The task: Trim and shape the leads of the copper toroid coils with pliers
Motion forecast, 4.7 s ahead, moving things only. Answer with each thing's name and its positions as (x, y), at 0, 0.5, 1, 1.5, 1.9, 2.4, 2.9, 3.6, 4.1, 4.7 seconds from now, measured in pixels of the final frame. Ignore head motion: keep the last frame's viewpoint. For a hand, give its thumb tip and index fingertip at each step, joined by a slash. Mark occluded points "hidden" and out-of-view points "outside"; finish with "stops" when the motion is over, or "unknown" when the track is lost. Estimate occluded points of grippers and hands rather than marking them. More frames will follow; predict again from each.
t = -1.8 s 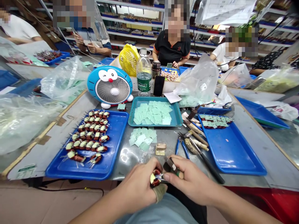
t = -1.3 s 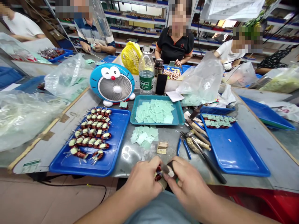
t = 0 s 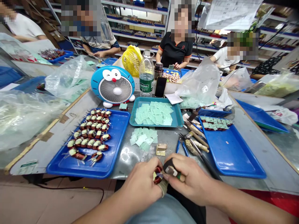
copper toroid coil: (157, 175) (157, 176) (156, 175) (155, 174) (155, 181) (150, 181) (154, 181) (155, 185) (154, 182) (154, 179)
pliers with taped handles: (174, 172) (172, 173) (177, 165) (179, 177) (180, 180) (176, 185) (174, 185) (179, 178) (174, 169) (172, 168)
left hand: (160, 183)/(160, 176) (159, 182)/(159, 177) (160, 182)/(160, 176) (163, 181)/(160, 178) (163, 189)/(160, 186) (158, 187)/(156, 183) (155, 187)/(156, 180) (164, 193)/(161, 185) (161, 190)/(159, 184) (163, 190)/(160, 183)
right hand: (168, 175)/(171, 180) (166, 177)/(171, 182) (168, 172)/(173, 175) (184, 184)/(182, 181) (188, 182)/(184, 182) (180, 193)/(181, 193) (177, 196)/(180, 198) (167, 187)/(172, 190) (162, 181)/(162, 180) (163, 178)/(164, 181)

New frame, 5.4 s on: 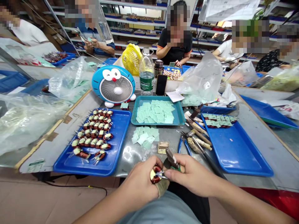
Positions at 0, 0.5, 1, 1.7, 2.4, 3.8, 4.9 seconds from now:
pliers with taped handles: (174, 162) (182, 167) (181, 165) (179, 161) (177, 160) (166, 197) (188, 161)
left hand: (166, 182)/(162, 174) (164, 177)/(161, 167) (165, 176)/(161, 166) (167, 181)/(165, 168) (169, 184)/(163, 171) (154, 177)/(158, 169) (162, 173)/(158, 165)
right hand: (165, 174)/(162, 173) (169, 172)/(173, 177) (169, 170)/(171, 174) (167, 168)/(164, 166) (166, 165)/(163, 167) (170, 187)/(162, 186) (186, 172)/(185, 163)

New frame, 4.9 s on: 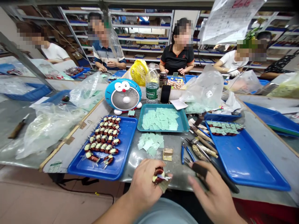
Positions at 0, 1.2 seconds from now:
copper toroid coil: (158, 175) (157, 167)
left hand: (167, 177)/(163, 169) (169, 170)/(162, 162)
right hand: (190, 178)/(190, 168) (195, 161)/(194, 161)

